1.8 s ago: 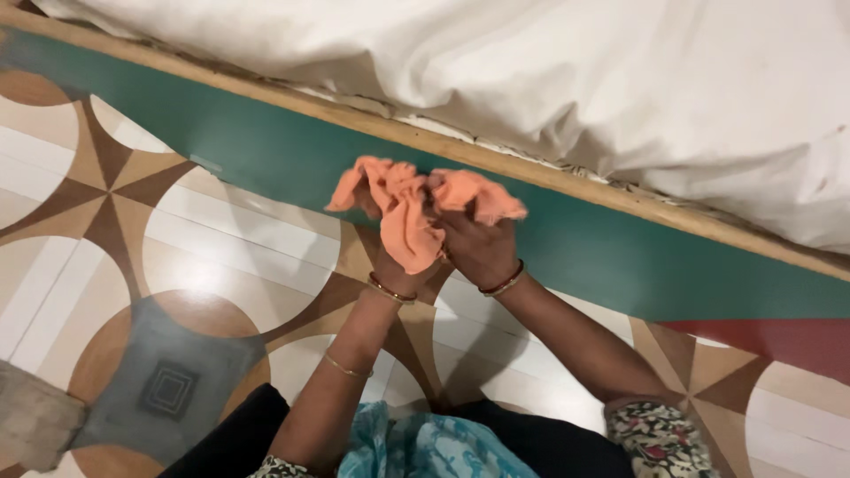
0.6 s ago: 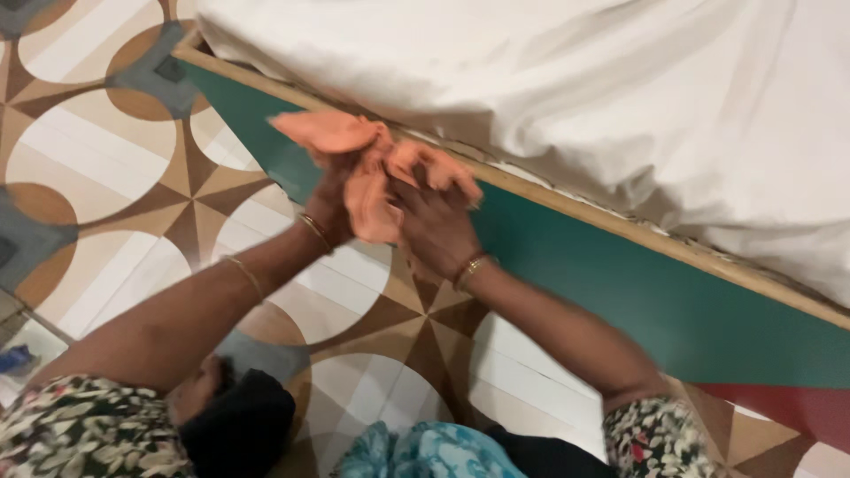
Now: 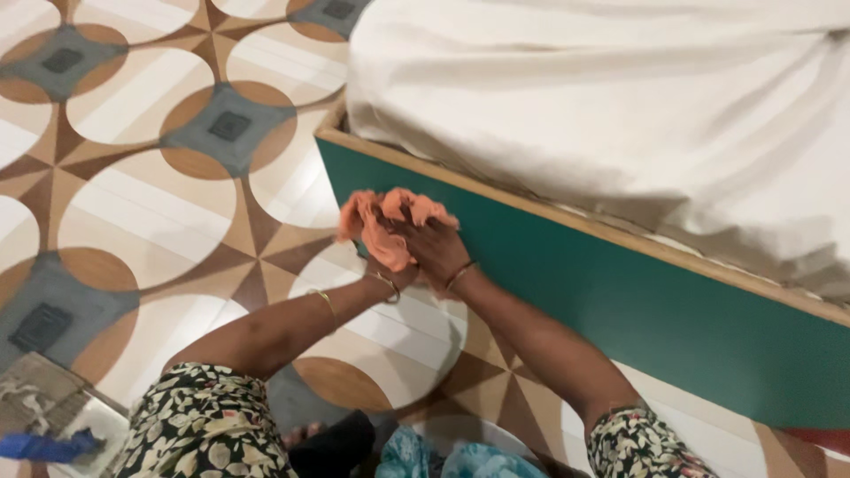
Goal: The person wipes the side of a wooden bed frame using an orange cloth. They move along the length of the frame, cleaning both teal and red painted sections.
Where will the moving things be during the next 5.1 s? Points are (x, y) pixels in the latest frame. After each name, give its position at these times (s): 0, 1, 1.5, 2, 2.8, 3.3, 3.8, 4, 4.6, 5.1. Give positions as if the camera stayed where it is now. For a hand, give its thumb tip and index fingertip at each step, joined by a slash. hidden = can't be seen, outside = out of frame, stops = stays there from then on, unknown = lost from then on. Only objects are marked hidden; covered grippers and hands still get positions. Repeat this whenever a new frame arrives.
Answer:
orange cloth: (389, 223) (366, 221) (356, 218) (348, 159) (337, 187) (348, 234) (317, 174) (309, 177) (330, 162) (345, 184)
left hand: (424, 253)/(416, 227) (398, 260)/(399, 259) (373, 249)/(372, 234) (378, 206)/(381, 188) (369, 213)/(377, 193) (378, 253)/(386, 242) (354, 220)/(357, 202) (352, 219)/(355, 205) (376, 216)/(385, 210) (375, 213)/(378, 226)
right hand: (408, 257)/(390, 226) (366, 231)/(347, 206) (365, 220)/(335, 198) (330, 170)/(312, 148) (339, 191)/(349, 186) (333, 213)/(344, 211) (305, 179)/(315, 178) (302, 178)/(311, 180) (312, 177)/(317, 175) (299, 162)/(313, 158)

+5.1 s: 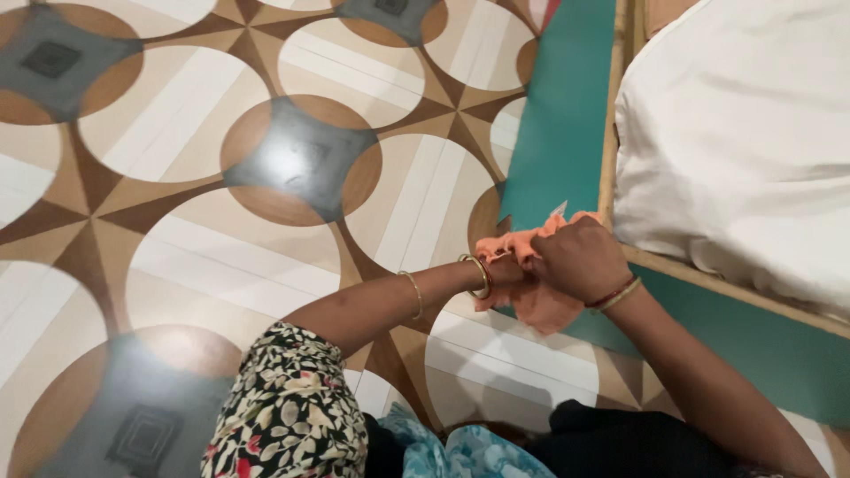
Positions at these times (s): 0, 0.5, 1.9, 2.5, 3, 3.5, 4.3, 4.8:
orange cloth: (534, 259) (513, 256) (519, 233) (540, 225) (512, 221) (576, 169) (582, 140) (551, 159)
left hand: (535, 276)/(531, 286) (522, 281)/(528, 270) (505, 278)/(520, 265) (531, 259)/(548, 253) (509, 238)/(530, 233) (532, 209)/(569, 192) (557, 190)/(580, 157) (548, 212)/(564, 205)
right hand: (534, 258)/(551, 254) (519, 261)/(527, 246) (527, 275)/(531, 268) (530, 250)/(533, 226) (509, 266)/(518, 235) (552, 198)/(571, 174) (552, 182)/(569, 150) (531, 187)/(541, 159)

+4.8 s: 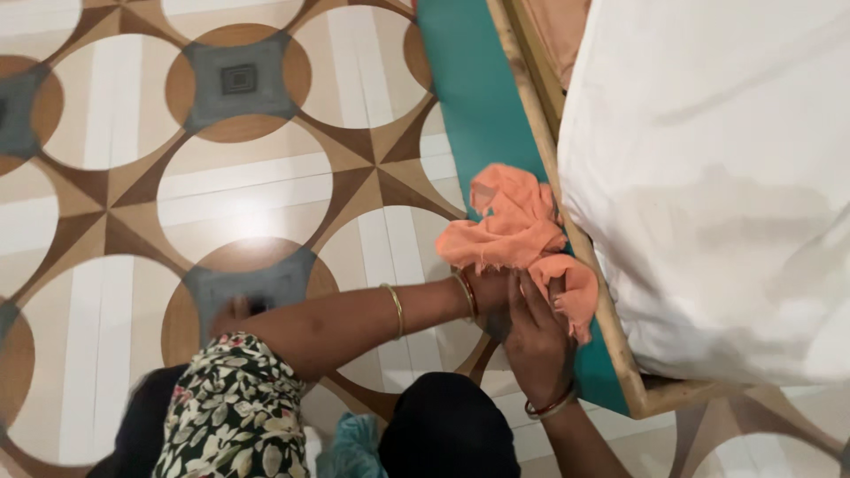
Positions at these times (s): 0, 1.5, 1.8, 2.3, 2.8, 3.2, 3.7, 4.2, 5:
orange cloth: (521, 243) (459, 219) (499, 161) (471, 190) (512, 114) (487, 150) (478, 147) (480, 111) (520, 149)
left hand: (546, 293)/(558, 274) (472, 224)/(482, 219) (503, 206)/(517, 198) (466, 222)/(479, 215) (499, 164)/(518, 145) (476, 179)/(495, 161) (463, 172)/(487, 152) (464, 156)/(490, 131) (502, 176)/(527, 159)
right hand: (520, 309)/(514, 274) (477, 266)/(487, 244) (519, 214)/(521, 189) (493, 234)/(494, 215) (508, 184)/(516, 170) (499, 224)/(506, 206) (487, 201)/(492, 190) (482, 163)/(491, 145) (469, 158)/(473, 147)

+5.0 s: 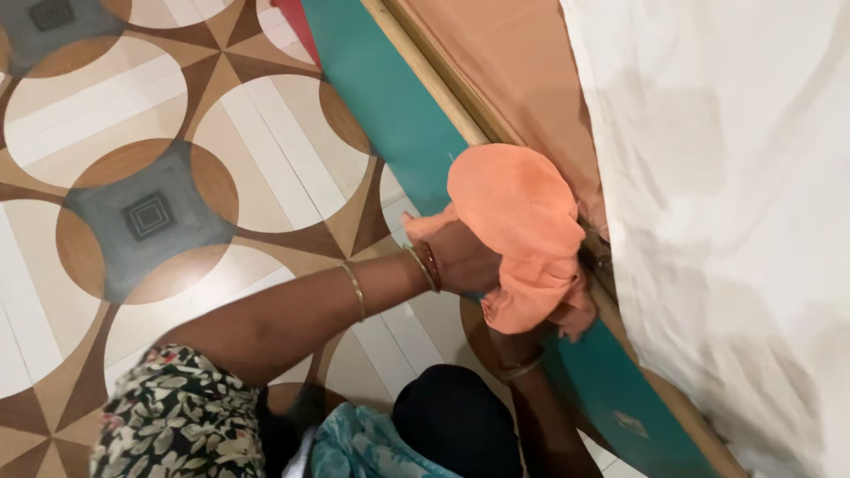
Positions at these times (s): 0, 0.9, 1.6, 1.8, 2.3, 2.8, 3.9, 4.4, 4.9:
orange cloth: (522, 236) (418, 135) (416, 210) (423, 181) (414, 164) (400, 165) (411, 133) (400, 74) outside
left hand: (510, 267)/(530, 241) (416, 148)/(433, 127) (402, 207)/(424, 193) (404, 199)/(425, 176) (398, 151)/(420, 124) (389, 155)/(408, 134) (431, 172)/(440, 158) (409, 125)/(417, 112) (354, 23)/outside
right hand: (471, 263)/(472, 251) (445, 196)/(439, 167) (427, 218)/(424, 205) (440, 218)/(437, 209) (458, 218)/(461, 204) (431, 200)/(429, 189) (427, 161)/(425, 140) (405, 105)/(400, 83) outside

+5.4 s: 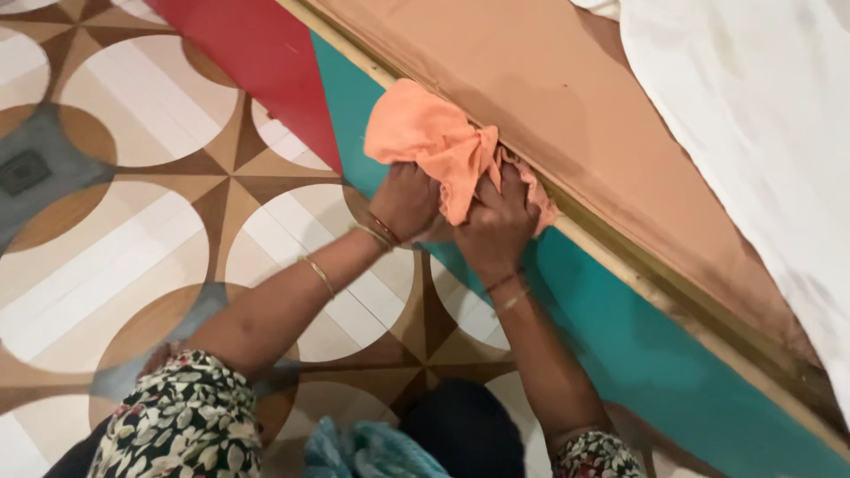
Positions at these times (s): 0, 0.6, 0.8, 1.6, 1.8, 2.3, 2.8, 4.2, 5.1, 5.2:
orange cloth: (445, 143) (385, 88) (388, 92) (341, 150) (360, 182) (351, 86) (387, 173) (437, 138) (443, 148) (440, 149)
left hand: (445, 193)/(446, 163) (387, 112)/(391, 94) (386, 116)/(390, 100) (348, 182)/(352, 173) (363, 216)/(370, 208) (387, 138)/(395, 111) (413, 213)/(420, 202) (418, 155)/(439, 124) (440, 178)/(461, 158) (440, 183)/(461, 164)
right hand: (447, 181)/(464, 158) (384, 123)/(392, 102) (378, 124)/(394, 95) (362, 170)/(356, 153) (371, 196)/(375, 184) (359, 106)/(373, 72) (385, 180)/(388, 164) (416, 174)/(438, 139) (431, 173)/(471, 136) (432, 176)/(467, 138)

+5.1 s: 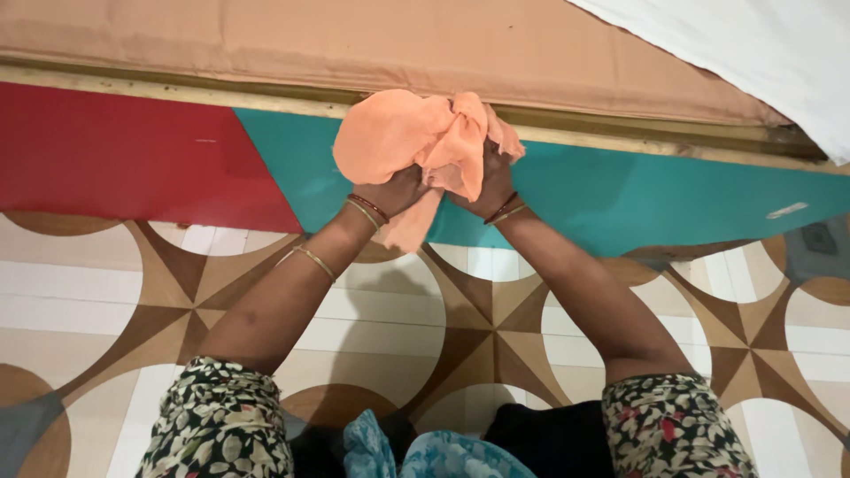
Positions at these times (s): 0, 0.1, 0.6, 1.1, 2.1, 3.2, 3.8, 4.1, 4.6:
orange cloth: (425, 143) (422, 146) (417, 153) (418, 152) (418, 154) (418, 155) (408, 194) (398, 216) (391, 248)
left hand: (436, 171)/(441, 143) (438, 175)/(443, 148) (433, 165)/(435, 139) (419, 180)/(423, 163) (418, 180)/(421, 164) (427, 175)/(431, 158) (420, 189)/(424, 179) (408, 206)/(412, 199) (396, 254)/(390, 249)
right hand: (429, 171)/(453, 117) (430, 173)/(449, 121) (436, 189)/(438, 153) (436, 192)/(438, 151) (436, 189)/(436, 155) (436, 191)/(435, 157) (443, 202)/(433, 177) (432, 223)/(424, 206) (416, 255)/(413, 252)

